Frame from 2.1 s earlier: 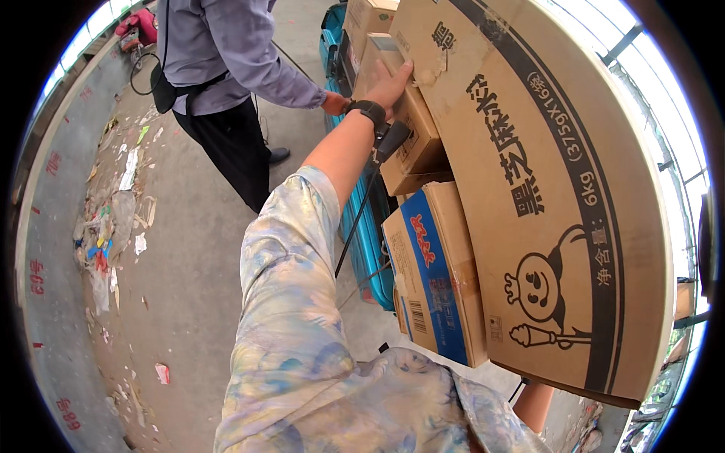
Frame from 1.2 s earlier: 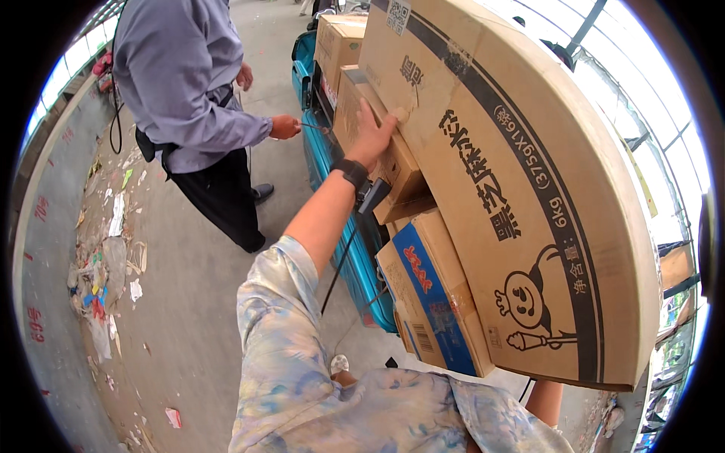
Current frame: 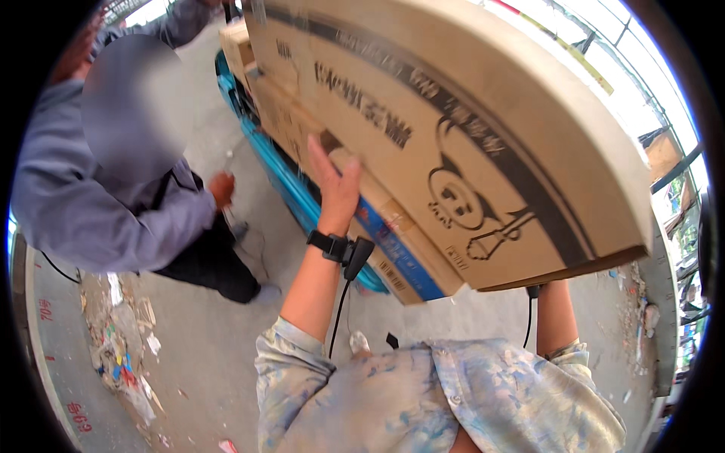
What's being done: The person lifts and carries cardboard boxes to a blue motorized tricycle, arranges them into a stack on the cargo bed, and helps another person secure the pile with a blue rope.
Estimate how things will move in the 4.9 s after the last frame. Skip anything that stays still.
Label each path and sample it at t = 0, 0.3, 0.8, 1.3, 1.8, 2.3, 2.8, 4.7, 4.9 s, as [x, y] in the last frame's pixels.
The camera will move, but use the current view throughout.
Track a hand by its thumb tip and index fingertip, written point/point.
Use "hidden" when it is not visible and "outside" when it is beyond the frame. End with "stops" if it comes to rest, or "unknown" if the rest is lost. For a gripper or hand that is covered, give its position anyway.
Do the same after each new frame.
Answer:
left hand: [355, 160]/[314, 138] [339, 153]/[315, 139] [388, 235]/[355, 199] [393, 244]/[365, 210] [435, 282]/[389, 238] [582, 260]/[588, 226] [572, 166]/[542, 136] [543, 172]/[518, 172] [553, 169]/[530, 167]

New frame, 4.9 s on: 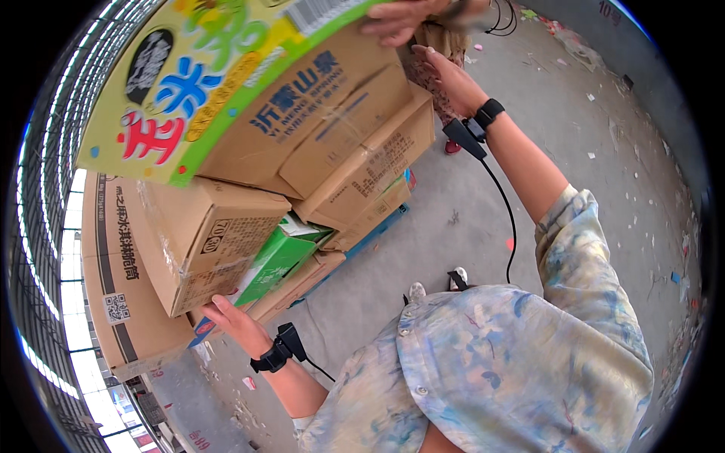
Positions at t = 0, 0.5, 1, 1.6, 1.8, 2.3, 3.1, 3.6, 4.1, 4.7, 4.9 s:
left hand: [214, 296]/[201, 290] [210, 297]/[198, 298] [205, 300]/[196, 301] [234, 293]/[217, 293] [236, 293]/[220, 295] [250, 284]/[221, 291] [231, 344]/[232, 335] [200, 365]/[202, 353] [183, 329]/[189, 312] [182, 333]/[184, 315] [183, 336]/[184, 317]
right hand: [431, 54]/[416, 54] [417, 86]/[396, 90] [405, 94]/[384, 102] [406, 77]/[386, 91] [400, 75]/[380, 90] [404, 75]/[384, 95] [467, 117]/[452, 118] [460, 163]/[445, 154] [313, 215]/[322, 185] [326, 198]/[333, 173] [329, 196]/[336, 173]

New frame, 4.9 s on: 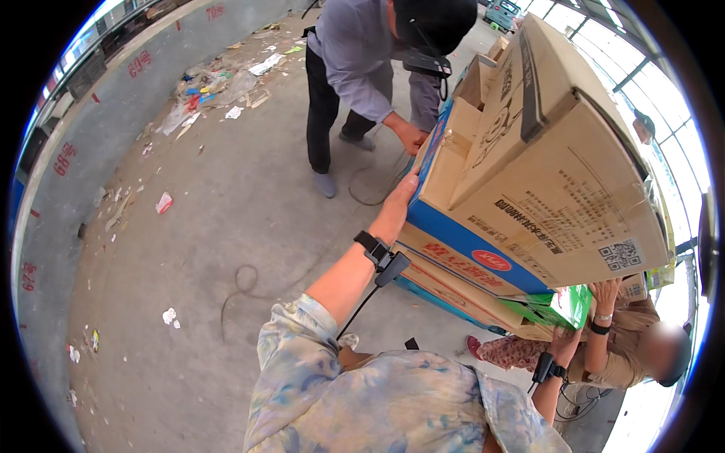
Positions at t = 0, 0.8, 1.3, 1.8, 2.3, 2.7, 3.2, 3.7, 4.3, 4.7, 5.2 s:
left hand: [412, 176]/[423, 168] [396, 174]/[406, 170] [404, 171]/[412, 166] [398, 168]/[404, 163] [391, 172]/[394, 160] [408, 172]/[404, 156] [396, 172]/[394, 158] [512, 306]/[518, 256] [560, 360]/[573, 332] [564, 336]/[573, 305] [584, 265]/[581, 225]
right hand: [581, 328]/[577, 317] [542, 334]/[541, 327] [525, 288]/[523, 280] [515, 306]/[512, 293] [472, 319]/[462, 316] [471, 307]/[461, 305] [514, 304]/[506, 297] [523, 360]/[517, 354] [535, 402]/[533, 396] [556, 391]/[553, 384] [612, 322]/[605, 304]

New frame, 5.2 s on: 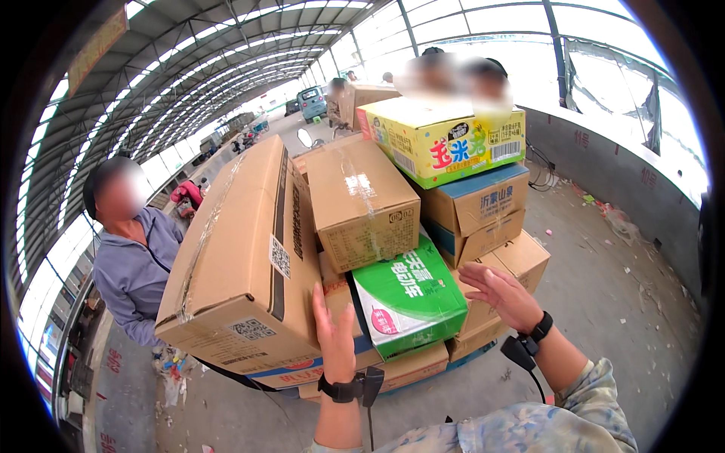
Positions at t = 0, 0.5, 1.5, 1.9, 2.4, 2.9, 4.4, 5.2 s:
taped brown carton with red cartoon print (2.1 kg): [361, 202] [362, 193] [372, 202] [367, 203] [367, 203] [367, 203] [377, 199] [366, 206]
left hand: [348, 309]/[319, 285] [344, 261]/[318, 249] [357, 269]/[333, 249] [388, 318]/[355, 286] [399, 342]/[395, 315] [406, 343]/[389, 312] [336, 251]/[318, 248] [340, 249]/[318, 247]
right hand: [488, 273]/[467, 266] [429, 234]/[427, 221] [428, 247]/[425, 218] [426, 259]/[432, 227] [434, 318]/[424, 290] [487, 277]/[479, 254] [424, 256]/[428, 224] [415, 245]/[419, 218]

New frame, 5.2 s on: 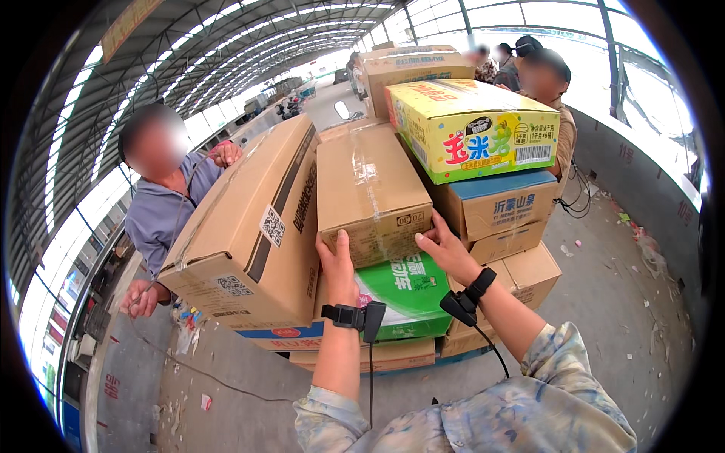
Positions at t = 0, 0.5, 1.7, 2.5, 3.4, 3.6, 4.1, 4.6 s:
taped brown carton with red cartoon print (2.1 kg): [370, 193] [368, 193] [375, 176] [194, 238] outside outside outside outside
left hand: [341, 232]/[324, 226] [343, 231]/[320, 227] [364, 256]/[322, 229] [209, 444]/[190, 383] outside outside outside outside
right hand: [418, 239]/[429, 210] [415, 234]/[427, 208] [429, 243]/[442, 201] [373, 396]/[389, 291] outside outside outside outside

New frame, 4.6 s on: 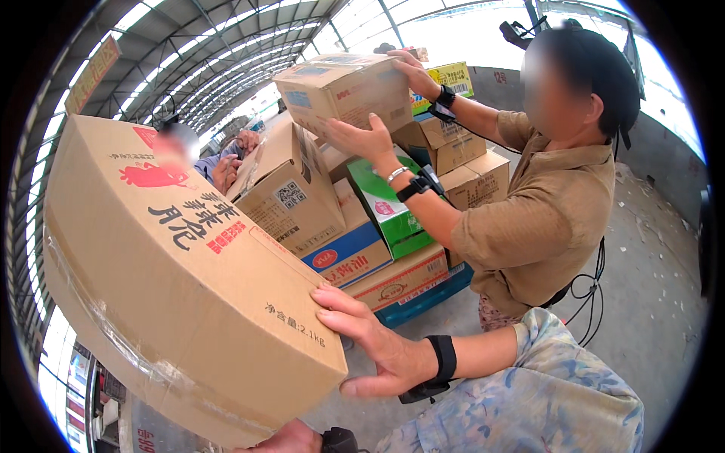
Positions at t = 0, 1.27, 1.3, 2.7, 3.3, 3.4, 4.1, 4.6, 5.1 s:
taped brown carton with red cartoon print (2.1 kg): [187, 283] [254, 217] [258, 215] [293, 258] [308, 245] [312, 242] [327, 218] [359, 221] [422, 252]
left hand: outside/[207, 412] [242, 364]/[236, 320] [248, 359]/[241, 315] [292, 406]/[287, 366] [316, 407]/[302, 367] [320, 407]/[304, 366] [317, 364]/[309, 327] [333, 354]/[334, 320] [428, 400]/[398, 365]
right hand: [346, 388]/[321, 315] [371, 306]/[374, 234] [376, 302]/[381, 230] [420, 341]/[411, 277] [445, 331]/[432, 263] [450, 328]/[437, 259] [446, 313]/[443, 242] [457, 319]/[464, 255] [547, 326]/[521, 278]

